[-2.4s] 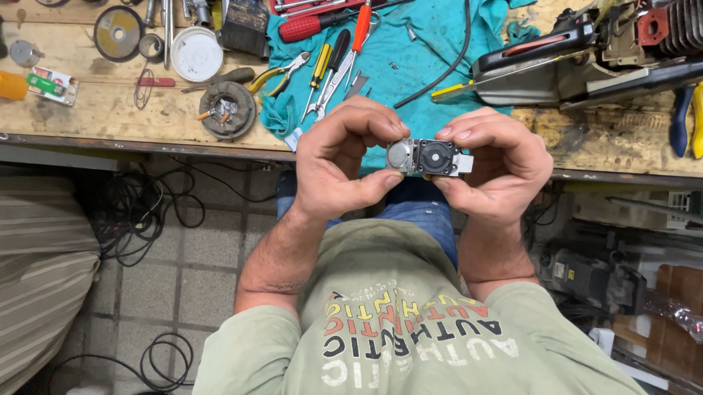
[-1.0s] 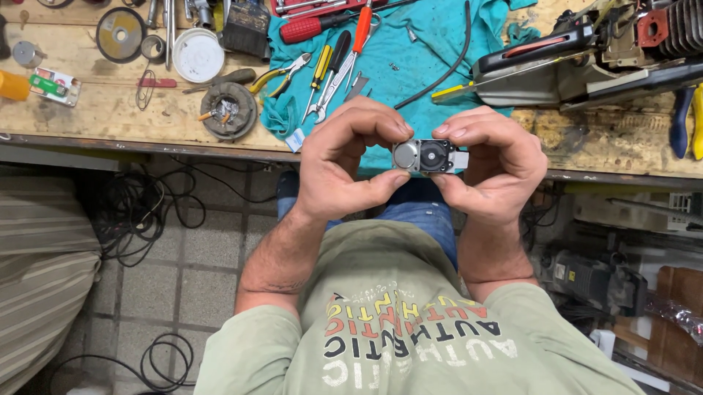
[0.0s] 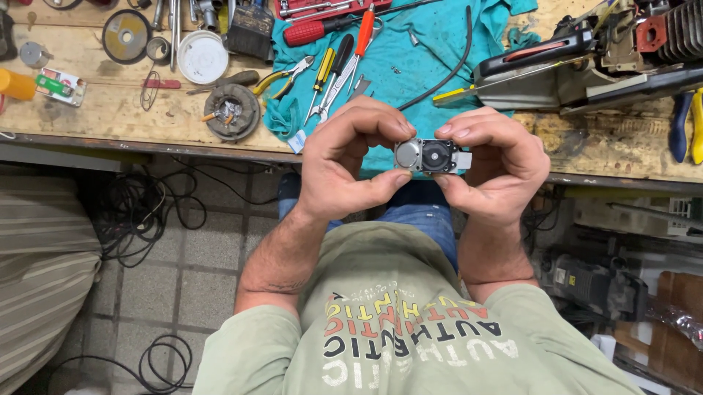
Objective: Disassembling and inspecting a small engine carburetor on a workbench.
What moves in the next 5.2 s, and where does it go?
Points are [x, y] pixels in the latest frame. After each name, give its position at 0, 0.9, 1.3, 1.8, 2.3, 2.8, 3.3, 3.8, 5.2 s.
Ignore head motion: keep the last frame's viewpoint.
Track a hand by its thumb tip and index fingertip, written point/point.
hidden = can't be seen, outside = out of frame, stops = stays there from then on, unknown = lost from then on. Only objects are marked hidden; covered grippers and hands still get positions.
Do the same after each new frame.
small carburetor body: [437, 157] [433, 156] [437, 157] [440, 155] [441, 153] [413, 111] [395, 109] [396, 109] [380, 79]
silver metal carburetor cover: [408, 155] [404, 152] [412, 155] [419, 153] [421, 149] [379, 76] [387, 74] [391, 73] [372, 36]
left hand: [412, 173]/[403, 133] [409, 173]/[400, 131] [416, 175]/[406, 134] [421, 170]/[413, 134] [422, 164]/[417, 132] [379, 91]/[375, 68] [385, 79]/[381, 68] [381, 79]/[385, 62] outside
right hand: [428, 176]/[459, 141] [426, 174]/[455, 144] [422, 173]/[452, 142] [421, 170]/[451, 141] [418, 165]/[446, 139] [419, 129]/[428, 99] [404, 124]/[405, 99] [404, 122]/[406, 94] [394, 111]/[408, 62]

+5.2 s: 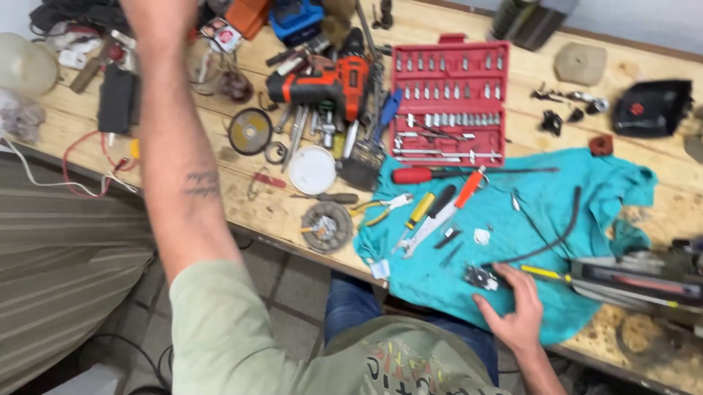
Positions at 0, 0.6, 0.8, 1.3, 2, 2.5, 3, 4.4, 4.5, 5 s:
clear plastic bag of parts: hidden [252, 5] [252, 2] [166, 37] [538, 227] [539, 233] [531, 227] stops
left hand: [254, 26]/[242, 4] outside outside [201, 45]/[201, 38] [534, 213]/[554, 208] [533, 225]/[568, 213] [502, 237]/[547, 203] [508, 216]/[514, 206] [510, 225]/[500, 214] [510, 218]/[509, 214]
right hand: [476, 298]/[498, 268] [491, 281]/[508, 260] [492, 272]/[506, 255] [506, 234]/[519, 225] [556, 248]/[576, 219] [563, 246]/[563, 237] [580, 243]/[591, 231] [534, 235]/[549, 234] [535, 228]/[552, 230] [551, 231]/[549, 228]

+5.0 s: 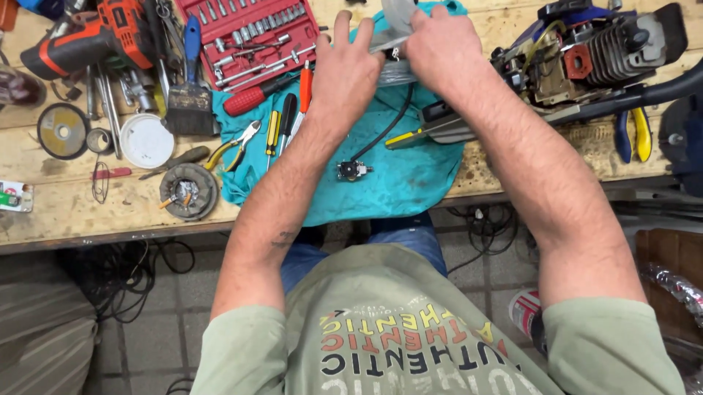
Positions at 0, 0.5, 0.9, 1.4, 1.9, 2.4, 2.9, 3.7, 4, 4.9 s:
clear plastic bag of parts: [394, 53] [388, 56] [384, 55] [384, 62] [388, 61] [392, 67] [392, 65] [390, 66] [385, 87] [385, 87]
black carburetor diaphragm: hidden hidden hidden hidden hidden hidden hidden [390, 56] [387, 53] [388, 145]
left hand: [369, 61]/[367, 57] [362, 62]/[352, 53] [356, 60]/[354, 52] [358, 70]/[358, 59] [369, 79]/[365, 83] [375, 84]/[364, 73] [373, 75]/[367, 71] [372, 75]/[369, 67] [375, 74]/[369, 67] [366, 155]/[371, 149]
right hand: [418, 51]/[417, 49] [409, 72]/[425, 46] [400, 82]/[414, 52] [408, 76]/[415, 66] [417, 62]/[419, 57] [414, 81]/[425, 69] [419, 72]/[422, 66] [403, 64]/[406, 56] [406, 55]/[407, 50] [404, 157]/[408, 148]

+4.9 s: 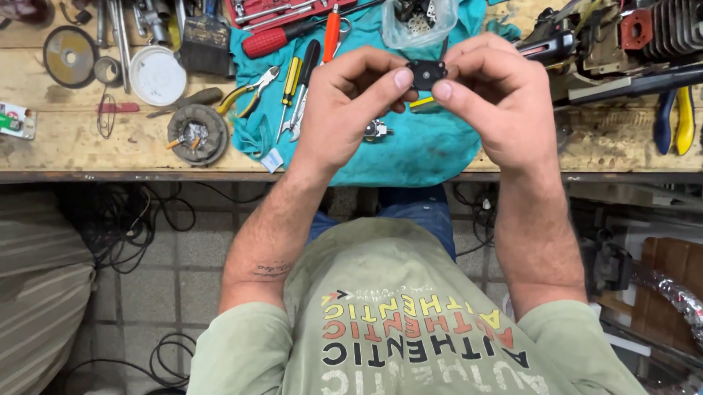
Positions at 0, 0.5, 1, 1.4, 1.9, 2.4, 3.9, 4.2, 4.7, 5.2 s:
black carburetor diaphragm: [426, 75] [419, 108] [417, 113] [414, 114] [420, 117] [416, 119] [419, 169] [420, 170] [419, 169] [413, 164]
left hand: [402, 80]/[407, 75] [392, 113]/[397, 118] [396, 122]/[395, 123] [395, 125]/[394, 123] [397, 128]/[395, 129] [396, 128]/[395, 129] [394, 167]/[404, 172] [394, 160]/[404, 171] [387, 162]/[403, 170] [386, 159]/[395, 165]
right hand: [440, 94]/[446, 84] [438, 125]/[433, 109] [434, 126]/[428, 115] [429, 127]/[424, 114] [427, 135]/[425, 116] [426, 138]/[425, 120] [424, 156]/[435, 156] [423, 155]/[436, 157] [425, 154]/[439, 155] [423, 145]/[422, 154]

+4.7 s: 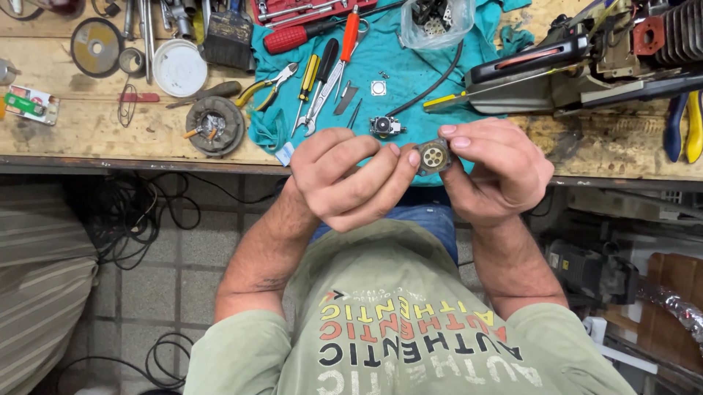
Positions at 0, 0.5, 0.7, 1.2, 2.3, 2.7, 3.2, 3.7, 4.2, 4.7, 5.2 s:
black carburetor diaphragm: [433, 157] [426, 153] [414, 119] [394, 103] [401, 97] [399, 102] [411, 99] [401, 104] [397, 107] [393, 109] [394, 115]
left hand: [403, 147]/[418, 156] [401, 145]/[409, 152] [397, 119]/[398, 112] [379, 109]/[379, 102] [385, 107]/[386, 87] [382, 105]/[385, 91] [365, 105]/[368, 90] [384, 121]/[391, 95] [384, 124]/[389, 97] [383, 124]/[386, 102] [385, 128]/[388, 104]
right hand: [438, 144]/[453, 145] [435, 136]/[435, 144] [425, 126]/[428, 112] [410, 112]/[409, 102] [418, 99]/[418, 99] [411, 109]/[413, 112] [423, 109]/[426, 111] [416, 113]/[418, 116] [410, 117]/[410, 117] [402, 134]/[405, 98] [403, 129]/[405, 106]

